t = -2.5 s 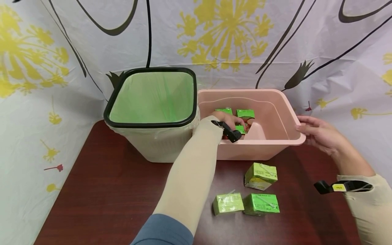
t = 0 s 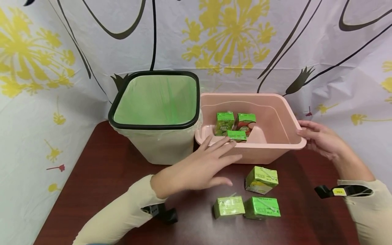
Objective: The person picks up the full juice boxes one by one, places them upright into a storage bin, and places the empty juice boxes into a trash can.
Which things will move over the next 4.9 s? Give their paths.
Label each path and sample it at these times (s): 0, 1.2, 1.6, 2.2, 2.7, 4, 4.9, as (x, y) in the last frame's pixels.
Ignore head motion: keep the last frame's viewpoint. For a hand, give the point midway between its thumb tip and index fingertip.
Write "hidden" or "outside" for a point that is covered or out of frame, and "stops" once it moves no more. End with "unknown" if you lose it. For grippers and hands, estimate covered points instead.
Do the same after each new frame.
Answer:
left hand: (241, 170) (140, 164) (108, 134) (112, 95) (122, 92) stops
right hand: (299, 128) (299, 128) (299, 127) (300, 127) (300, 127) (310, 132) (273, 174)

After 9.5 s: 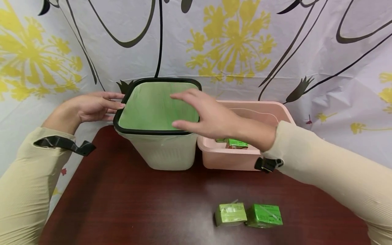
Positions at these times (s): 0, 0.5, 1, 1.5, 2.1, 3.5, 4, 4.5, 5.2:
bright green grape juice box: (265, 215) (265, 215) (265, 215) (265, 215) (264, 214) (276, 184) (269, 164) (249, 144) (213, 112)
right hand: (176, 110) (210, 156) (244, 189) (262, 205) (258, 213) (267, 176) (258, 156) (235, 133) (200, 93)

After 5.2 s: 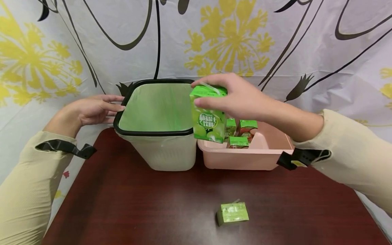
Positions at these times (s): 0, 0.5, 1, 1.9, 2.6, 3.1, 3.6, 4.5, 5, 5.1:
bright green grape juice box: (209, 113) (189, 96) (178, 93) hidden hidden hidden hidden hidden hidden hidden
yellow-green and white juice box: (233, 214) (233, 214) (233, 214) (233, 214) (233, 214) (233, 214) (233, 214) (233, 215) (240, 207) (242, 203)
right hand: (197, 94) (179, 73) (167, 78) (190, 126) (234, 186) (248, 201) (239, 206) (231, 218) (238, 208) (240, 205)

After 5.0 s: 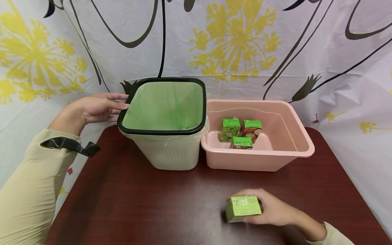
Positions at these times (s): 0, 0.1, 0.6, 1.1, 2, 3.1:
yellow-green and white juice box: (243, 208) (246, 204) (257, 180) (260, 141) (195, 89) (189, 124)
right hand: (241, 210) (243, 206) (254, 180) (259, 139) (195, 76) (185, 81)

